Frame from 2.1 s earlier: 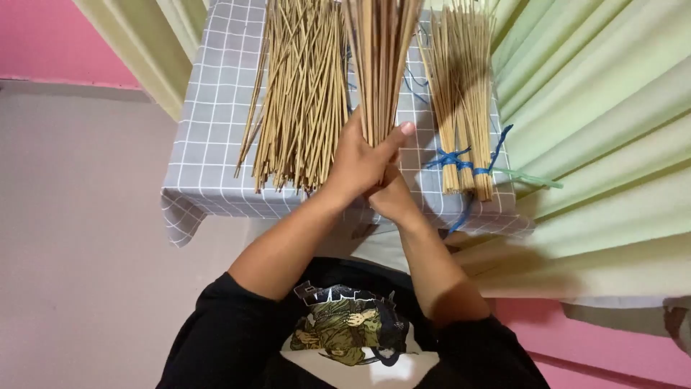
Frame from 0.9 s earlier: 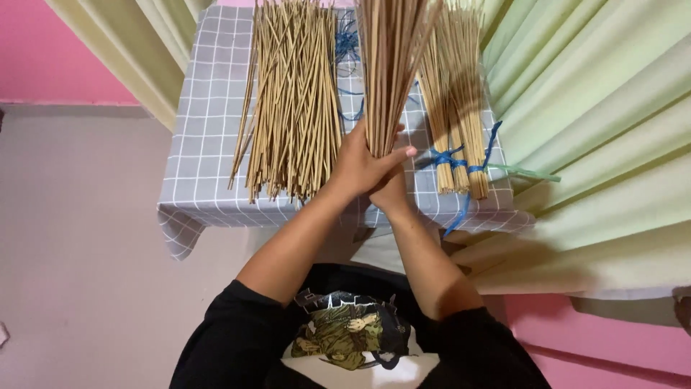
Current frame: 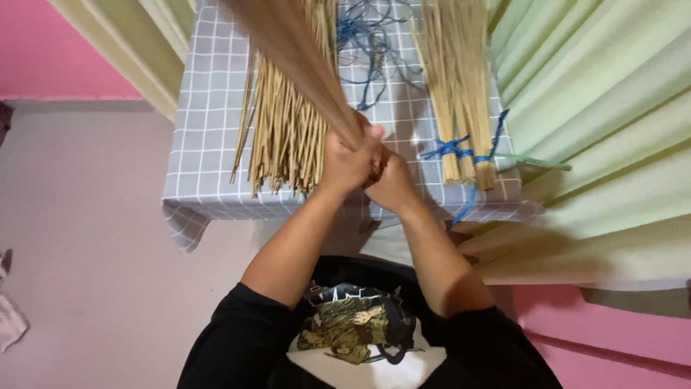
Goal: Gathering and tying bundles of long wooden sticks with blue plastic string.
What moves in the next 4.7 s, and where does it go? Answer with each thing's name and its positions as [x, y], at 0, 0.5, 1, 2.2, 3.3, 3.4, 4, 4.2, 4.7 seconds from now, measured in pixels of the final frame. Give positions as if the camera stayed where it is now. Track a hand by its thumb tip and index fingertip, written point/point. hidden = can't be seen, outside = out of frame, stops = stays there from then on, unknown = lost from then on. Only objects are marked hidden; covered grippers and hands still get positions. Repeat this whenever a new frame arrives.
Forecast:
bundle of long wooden sticks: [302, 70] [173, 120] [169, 138] [203, 161] [197, 144] [189, 135] [173, 150] [245, 140] [315, 119]
left hand: [377, 124]/[370, 141] [269, 128]/[295, 162] [270, 131]/[295, 161] [266, 160]/[284, 192] [310, 236]/[314, 218] [314, 199]/[315, 212] [236, 142]/[253, 177] [288, 138]/[295, 159] [356, 190]/[363, 203]
right hand: [359, 175]/[365, 171] [347, 181]/[342, 168] [345, 187]/[339, 164] [326, 222]/[330, 212] [312, 248]/[346, 246] [320, 249]/[303, 194] [353, 191]/[355, 171] [334, 206]/[340, 186] [330, 223]/[333, 242]

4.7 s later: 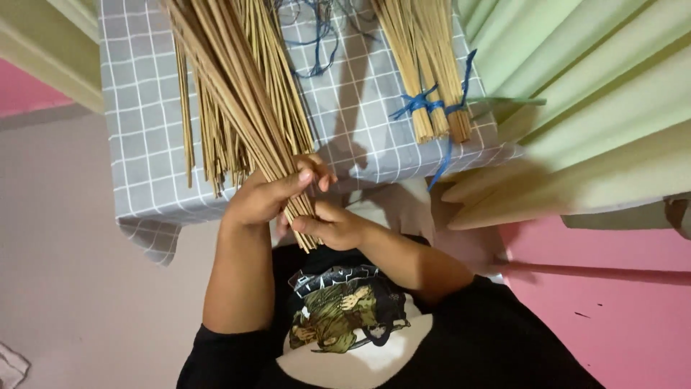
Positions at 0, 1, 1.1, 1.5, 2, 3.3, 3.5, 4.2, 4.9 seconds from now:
bundle of long wooden sticks: [243, 103] [325, 49] [337, 39] [400, 27] [367, 38] [378, 39] [362, 46] [232, 76] [222, 76]
few thin wooden sticks: hidden [264, 81] [246, 81] [118, 46] [171, 57] [133, 58] [180, 68] hidden hidden
left hand: [306, 175]/[319, 186] [294, 146]/[303, 145] [281, 146]/[291, 145] [133, 115]/[162, 118] [203, 134]/[193, 144] [147, 113]/[154, 115] [197, 130]/[189, 135] [277, 111]/[290, 144] [301, 129]/[294, 142]
right hand: [286, 214]/[295, 233] [306, 159]/[298, 159] [305, 156]/[301, 154] [358, 136]/[357, 153] [346, 147]/[344, 160] [351, 146]/[352, 176] [341, 147]/[345, 175] [288, 213]/[298, 212] [293, 185]/[295, 186]

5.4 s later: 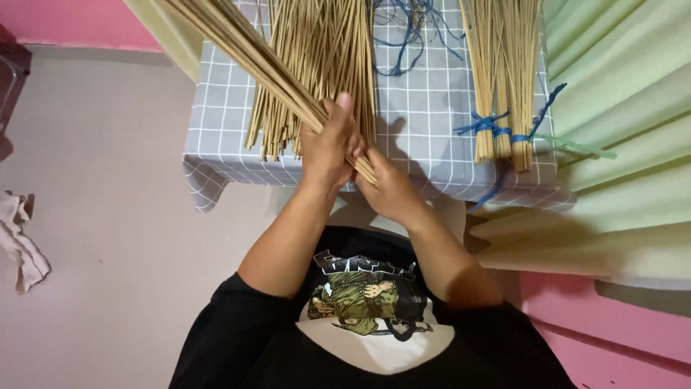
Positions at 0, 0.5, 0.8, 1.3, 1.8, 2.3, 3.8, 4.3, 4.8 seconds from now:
bundle of long wooden sticks: [275, 78] [232, 85] [203, 126] [180, 122] [264, 70] [291, 88] [231, 157] [220, 94] [215, 57]
left hand: [339, 93]/[338, 122] [331, 115]/[324, 139] [297, 117]/[318, 160] [296, 143]/[301, 180] [350, 199]/[327, 218] [375, 214]/[329, 145] [309, 137]/[298, 133] [319, 78]/[307, 73] [316, 23]/[308, 29]
right hand: [355, 175]/[355, 159] [355, 186]/[351, 170] [427, 135]/[397, 103] [343, 207]/[339, 181] [330, 247]/[339, 246] [359, 232]/[370, 234] outside unknown

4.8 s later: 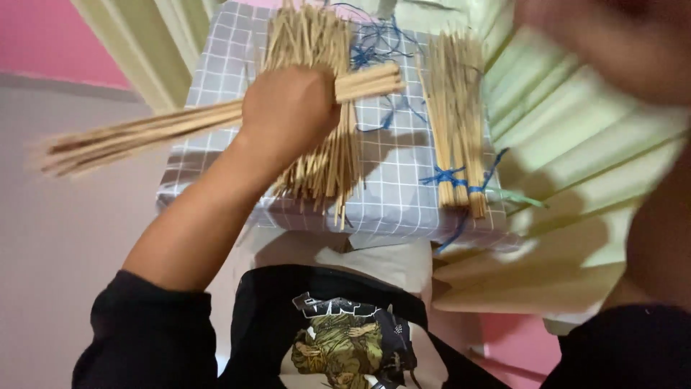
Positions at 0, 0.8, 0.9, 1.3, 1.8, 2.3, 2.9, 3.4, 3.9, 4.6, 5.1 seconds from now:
bundle of long wooden sticks: [221, 115] [246, 140] [240, 135] [228, 149] [218, 133] [198, 127] [241, 125] [191, 136] [213, 158] [171, 172] [229, 182]
blue plastic string: hidden [348, 142] [339, 143] [355, 156] [329, 152] [341, 176] [340, 119] [327, 156] [348, 201] [335, 201] [348, 183]
left hand: [319, 96]/[311, 100] [383, 149]/[325, 140] [369, 117]/[331, 137] [356, 119]/[330, 148] [331, 103]/[309, 136] [344, 146]/[314, 157] [327, 88]/[317, 124] [322, 127]/[302, 146] [343, 187]/[321, 196] [328, 191]/[311, 202] [333, 155]/[313, 193]
right hand: [589, 139]/[568, 130] [422, 123]/[413, 124] [423, 135]/[418, 138] [383, 218]/[379, 216] [345, 215]/[341, 208] [363, 166]/[367, 192] [350, 210]/[335, 220] [355, 237]/[346, 245] [375, 147]/[392, 168] [378, 193]/[374, 201] [354, 213]/[353, 208]

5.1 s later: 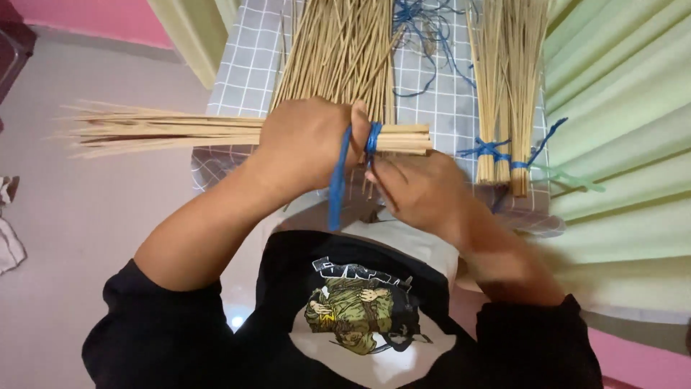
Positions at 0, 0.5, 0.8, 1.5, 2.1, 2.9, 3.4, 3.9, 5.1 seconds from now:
bundle of long wooden sticks: [248, 131] [232, 103] [315, 78] [433, 99] [418, 110] stops
blue plastic string: [371, 140] [376, 137] [406, 160] [437, 188] [406, 186] [411, 182] [403, 191] [401, 181] [407, 195]
left hand: [357, 107]/[334, 150] [363, 110]/[332, 137] [396, 169]/[385, 164] [437, 190]/[423, 157] [402, 141]/[415, 132] [400, 195]/[402, 193] [391, 184]/[398, 181] [393, 189]/[394, 189] [393, 193]/[406, 185]
right hand: [377, 174]/[376, 168] [416, 202]/[410, 207] [415, 181]/[413, 191] [475, 175]/[455, 179] [434, 161]/[417, 167] [436, 177]/[421, 156] [426, 170]/[445, 149] [406, 181]/[396, 175] [415, 182]/[413, 183]

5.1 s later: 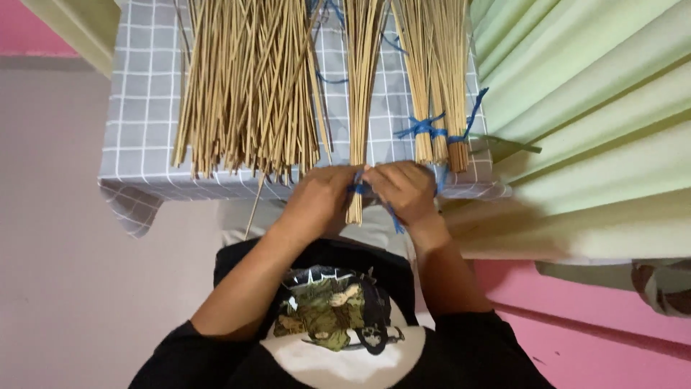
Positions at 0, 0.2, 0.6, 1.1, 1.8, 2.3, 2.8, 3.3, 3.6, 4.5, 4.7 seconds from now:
bundle of long wooden sticks: [360, 103] [364, 102] [371, 104] [381, 79] [526, 45] [417, 53] [402, 49] stops
blue plastic string: [360, 188] [356, 172] [368, 171] [403, 171] [530, 136] [434, 130] [416, 123] stops
single wooden stick: [261, 182] [261, 182] [261, 182] [261, 182] [261, 182] [261, 182] [261, 182] [340, 122] [352, 94] [391, 0] outside
left hand: [348, 183]/[360, 172] [334, 173]/[343, 162] [334, 180]/[339, 170] [371, 199]/[381, 182] [372, 195]/[376, 185] [370, 202]/[377, 194] [262, 197]/[228, 182] [318, 214]/[316, 216] [216, 134]/[218, 142] [200, 83]/[199, 85] [197, 81]/[194, 78]
right hand: [368, 167]/[367, 169] [399, 167]/[410, 194] [425, 170]/[424, 163] [406, 183]/[411, 153] [514, 168]/[535, 131] [423, 150]/[418, 128] [397, 181]/[383, 144] [335, 158]/[317, 146] [424, 86]/[406, 75] [377, 101]/[371, 79] [376, 100]/[370, 79]

